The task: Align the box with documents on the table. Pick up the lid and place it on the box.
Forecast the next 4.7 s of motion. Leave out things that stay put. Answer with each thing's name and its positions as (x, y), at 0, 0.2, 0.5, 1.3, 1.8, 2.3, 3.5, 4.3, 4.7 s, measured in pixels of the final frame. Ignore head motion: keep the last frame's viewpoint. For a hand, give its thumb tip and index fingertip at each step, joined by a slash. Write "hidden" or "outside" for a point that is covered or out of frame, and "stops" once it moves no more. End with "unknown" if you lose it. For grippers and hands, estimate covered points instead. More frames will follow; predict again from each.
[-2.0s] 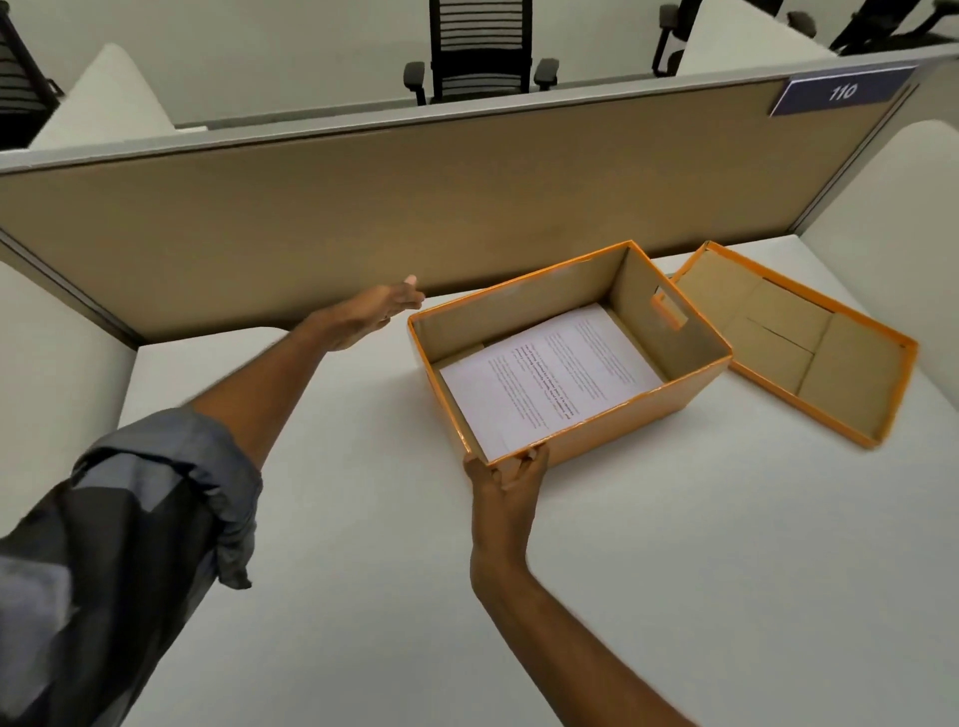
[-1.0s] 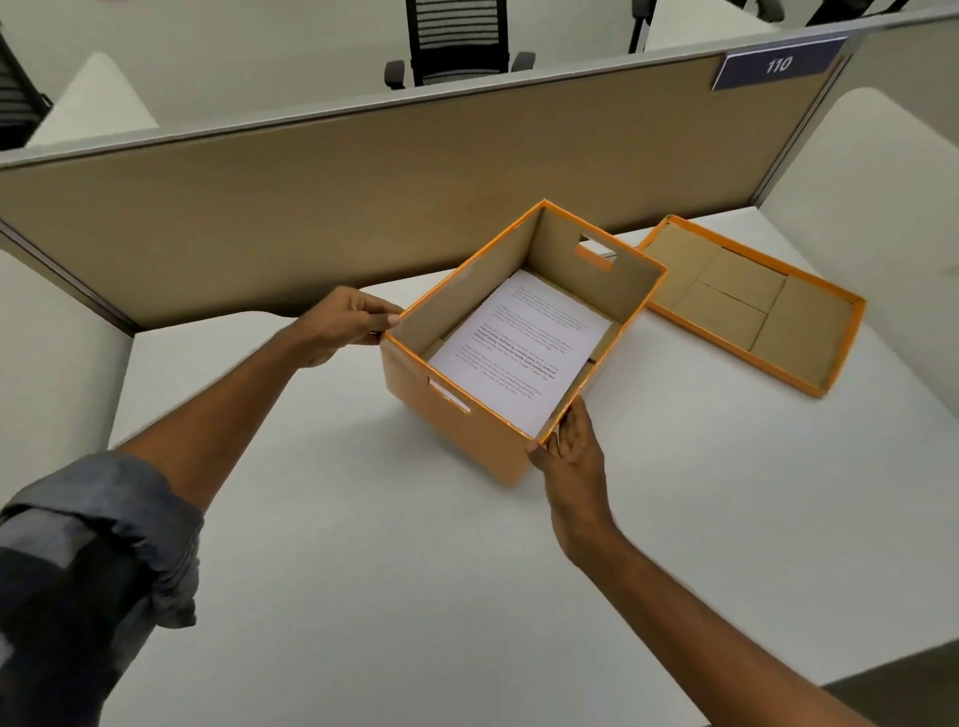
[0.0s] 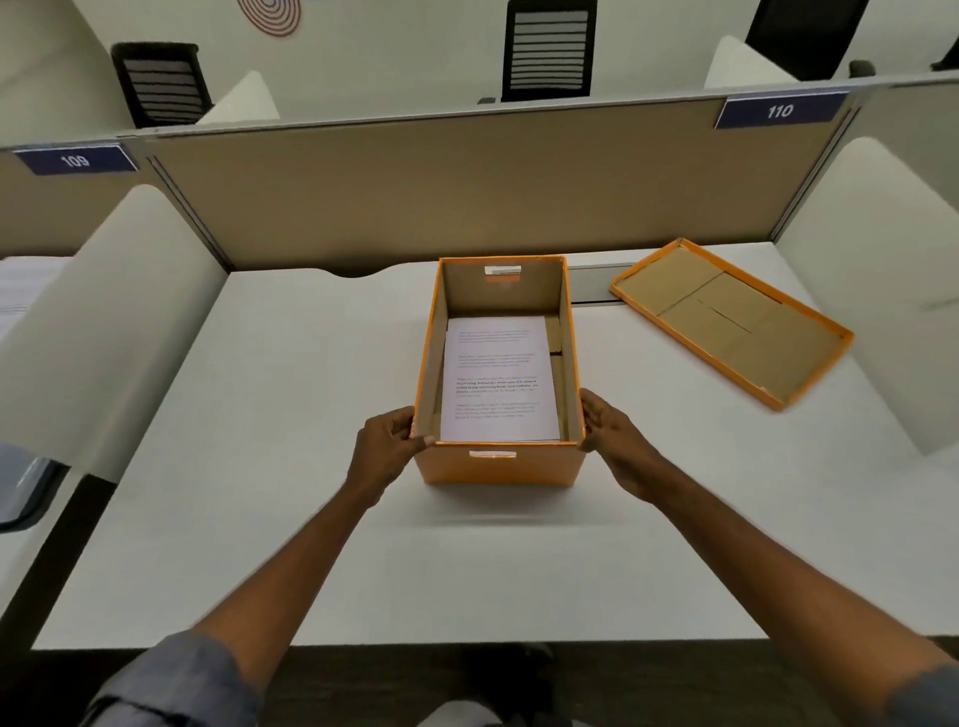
orange cardboard box with documents: (501, 372) (502, 372) (502, 372) (480, 369) stops
orange box lid: (731, 321) (731, 321) (731, 321) (731, 321) (731, 321) (727, 320) (704, 338) (712, 280) (672, 276)
left hand: (434, 440)/(431, 412) (432, 439)/(433, 418) (424, 443)/(416, 412) (674, 395)/(663, 347) (777, 393)/(762, 359) (763, 417)/(762, 394) (708, 414)/(673, 366) (662, 384)/(641, 325) (650, 392)/(692, 325)
right hand: (583, 452)/(556, 395) (575, 450)/(553, 394) (571, 437)/(570, 392) (729, 395)/(766, 359) (786, 406)/(807, 364) (774, 442)/(777, 398) (806, 403)/(805, 351) (831, 366)/(832, 336) (776, 356)/(751, 346)

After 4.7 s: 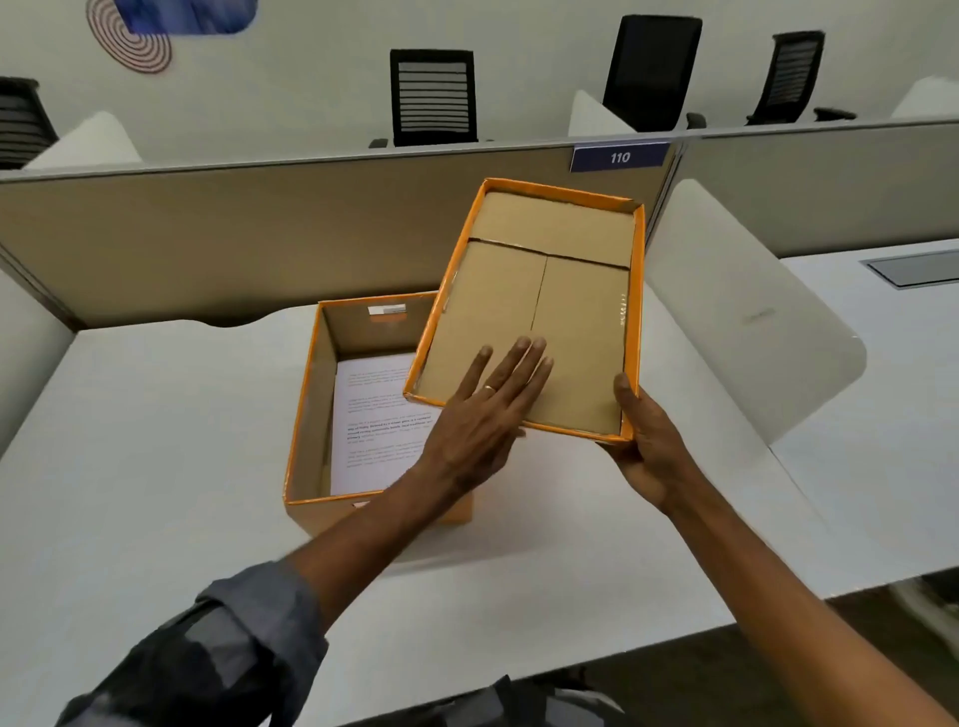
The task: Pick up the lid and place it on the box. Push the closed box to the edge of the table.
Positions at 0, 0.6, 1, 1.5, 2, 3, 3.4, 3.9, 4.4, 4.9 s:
orange box lid: (536, 307) (480, 276) (403, 369) (387, 380) (389, 397) (406, 451) (419, 468) (426, 479) (410, 458) (406, 443)
left hand: (518, 423)/(542, 356) (457, 363)/(432, 340) (300, 423)/(284, 421) (300, 457)/(291, 451) (308, 481)/(282, 469) (335, 349)/(326, 343) (364, 316)/(357, 314) (365, 319)/(357, 335) (374, 389)/(373, 360) (374, 471)/(360, 425)
right hand: (617, 378)/(601, 369) (495, 377)/(494, 374) (445, 422)/(467, 390) (429, 421)/(458, 389) (439, 446)/(466, 410) (428, 338)/(443, 326) (412, 305)/(421, 312) (416, 309)/(427, 322) (385, 375)/(396, 348) (381, 448)/(395, 406)

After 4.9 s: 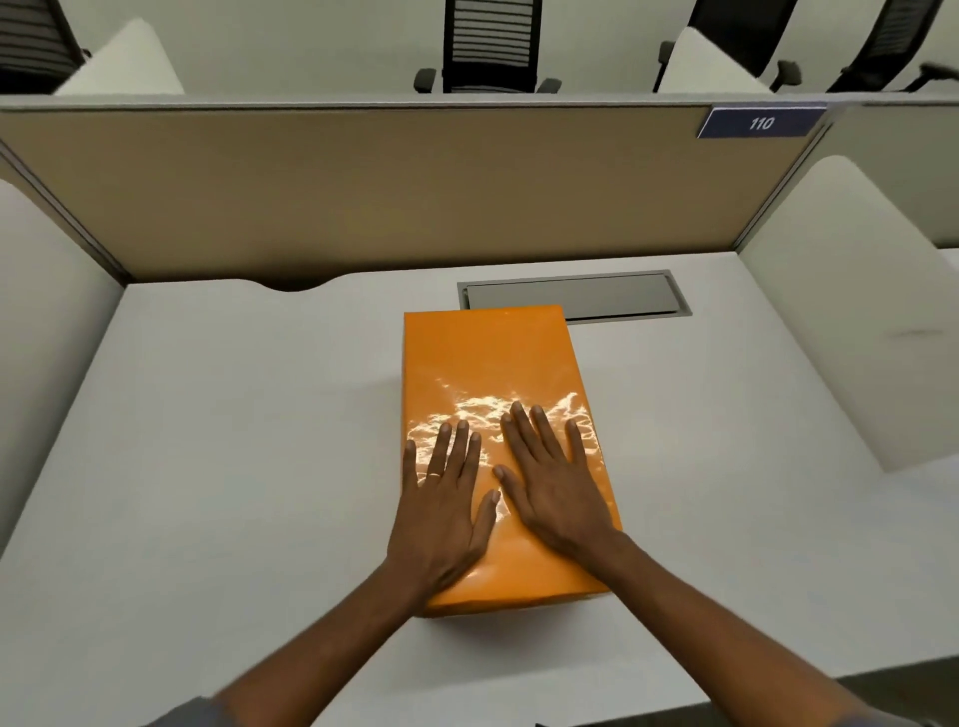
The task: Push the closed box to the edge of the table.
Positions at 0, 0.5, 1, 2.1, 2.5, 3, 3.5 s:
orange cardboard box with documents: (509, 609) (538, 662) (543, 685) (314, 624) (33, 502) outside outside
orange box lid: (499, 447) (510, 458) (513, 470) (324, 402) (104, 320) (67, 308) (68, 297)
left hand: (493, 494)/(472, 438) (447, 555)/(420, 520) (439, 580)/(419, 576) (233, 537)/(210, 500) outside outside (29, 375)/(23, 348)
right hand: (500, 469)/(511, 418) (596, 532)/(611, 493) (605, 573)/(596, 558) (436, 511)/(443, 477) (211, 436)/(233, 414) (151, 396)/(166, 392) (98, 373)/(130, 332)

